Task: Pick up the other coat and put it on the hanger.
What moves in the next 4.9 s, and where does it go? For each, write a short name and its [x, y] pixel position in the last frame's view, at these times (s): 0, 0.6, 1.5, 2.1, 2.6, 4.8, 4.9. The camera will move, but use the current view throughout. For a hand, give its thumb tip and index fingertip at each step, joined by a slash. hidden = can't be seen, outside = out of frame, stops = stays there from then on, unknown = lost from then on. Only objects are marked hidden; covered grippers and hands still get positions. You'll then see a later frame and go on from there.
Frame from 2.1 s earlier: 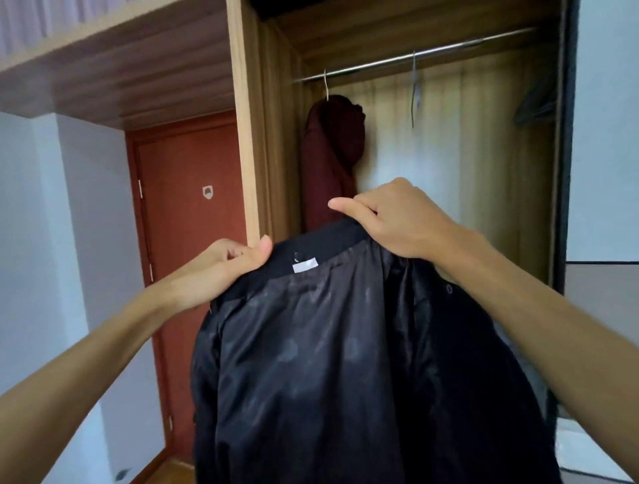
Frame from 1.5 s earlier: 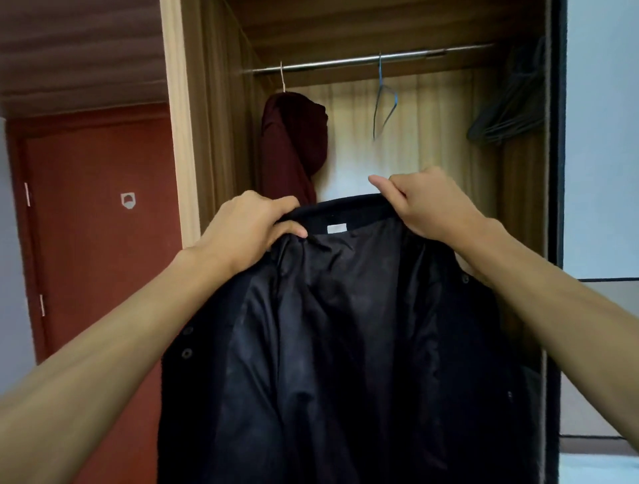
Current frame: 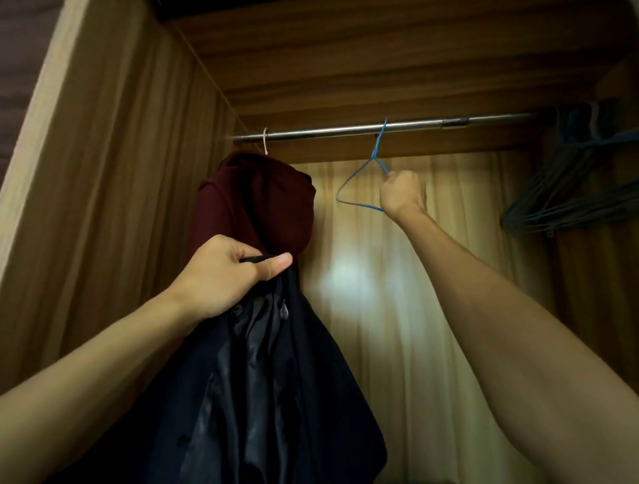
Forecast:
dark navy coat: [255, 394] outside hidden hidden hidden hidden hidden
blue wire hanger: [371, 182] [325, 226] hidden hidden hidden hidden hidden
left hand: [295, 253]/[283, 291] [219, 271]/[196, 323] outside unknown
right hand: [394, 177]/[389, 182] [342, 260]/[352, 255] unknown

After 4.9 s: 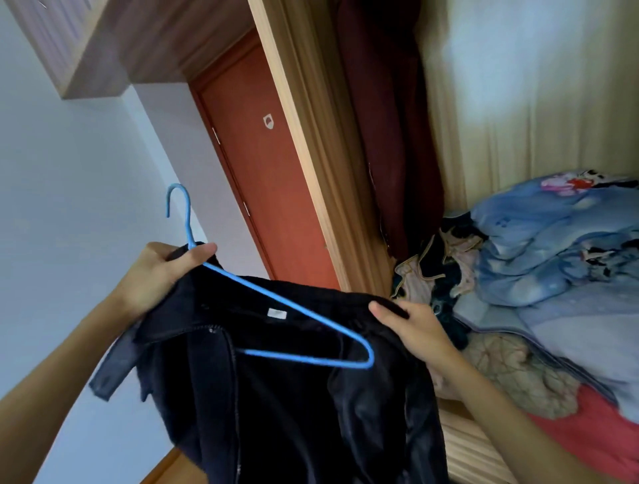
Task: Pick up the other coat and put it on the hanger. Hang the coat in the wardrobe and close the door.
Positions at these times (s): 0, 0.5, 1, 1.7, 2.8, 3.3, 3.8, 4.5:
dark navy coat: [295, 399] [325, 359] [355, 349] [385, 332] [576, 86] [538, 16] [515, 31] [537, 57]
blue wire hanger: [235, 304] [259, 271] [277, 195] [308, 187] outside outside outside outside
left hand: [220, 243]/[188, 277] [241, 236]/[218, 276] [292, 240]/[283, 261] [309, 179]/[301, 227] outside outside outside outside
right hand: [370, 304]/[370, 321] [350, 187]/[384, 223] [256, 263]/[284, 267] [316, 240]/[368, 256] outside outside outside outside

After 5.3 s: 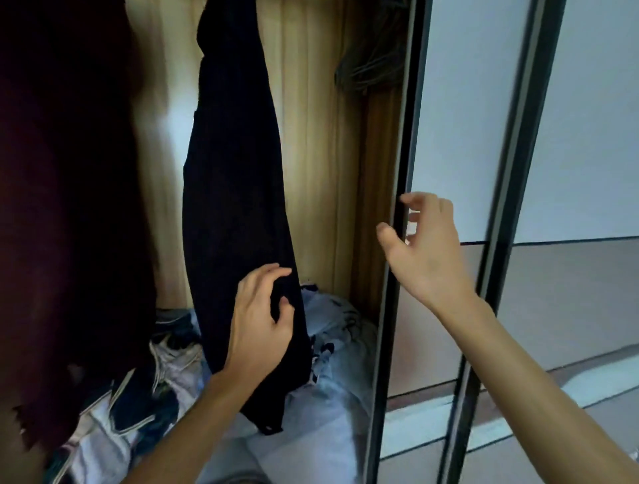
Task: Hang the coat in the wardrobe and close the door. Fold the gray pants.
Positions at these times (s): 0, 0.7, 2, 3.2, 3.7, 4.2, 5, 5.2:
sliding wardrobe door: [449, 254] [489, 264] [262, 289] [177, 287] [142, 318] [142, 318] hidden hidden
left hand: [282, 301]/[289, 272] [351, 319]/[337, 285] [99, 415]/[79, 356] [38, 419]/outside outside unknown
right hand: [381, 222]/[398, 196] [377, 276]/[374, 259] [167, 325]/[112, 296] [82, 380]/[20, 298] outside unknown

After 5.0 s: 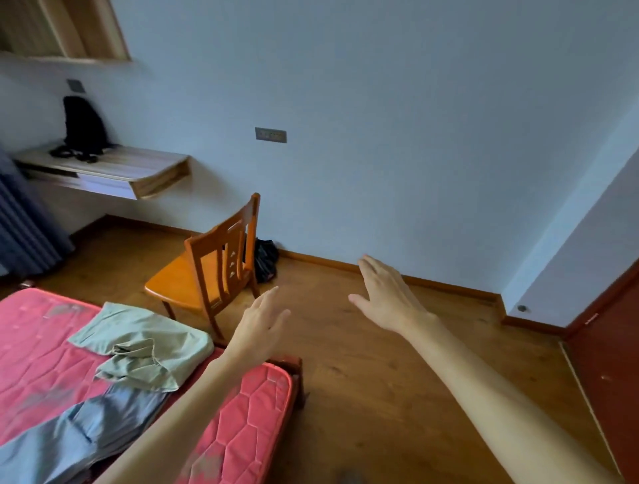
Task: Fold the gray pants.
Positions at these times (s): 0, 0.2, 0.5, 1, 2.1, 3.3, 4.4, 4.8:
gray pants: [80, 434] [80, 434] [80, 434] [80, 434] [49, 439] [100, 470] outside outside
left hand: [288, 309]/[277, 283] [272, 292]/[259, 273] [231, 300]/[215, 289] [142, 361]/[118, 361] [87, 442]/[90, 453] outside outside outside
right hand: [350, 291]/[360, 250] [320, 272]/[323, 238] [280, 273]/[274, 248] [191, 319]/[183, 305] [142, 421]/[137, 413] [89, 466]/[97, 452] outside outside

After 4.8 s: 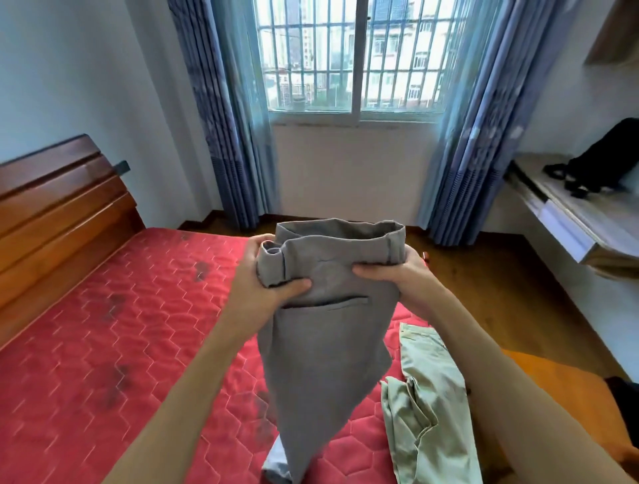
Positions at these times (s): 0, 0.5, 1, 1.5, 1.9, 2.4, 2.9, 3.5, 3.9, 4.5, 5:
gray pants: [324, 334] [340, 347] [325, 355] [326, 352] [327, 287] [323, 129] [374, 454] outside outside outside outside
left hand: [312, 285]/[285, 242] [333, 283]/[337, 259] [334, 274]/[295, 261] [319, 288]/[310, 211] [296, 195]/[289, 173] outside [323, 430]/[327, 413] outside outside outside outside
right hand: [355, 274]/[356, 250] [381, 256]/[376, 246] [356, 268]/[373, 255] [363, 270]/[363, 259] [353, 178]/[354, 175] outside [420, 442]/[405, 423] outside outside outside outside

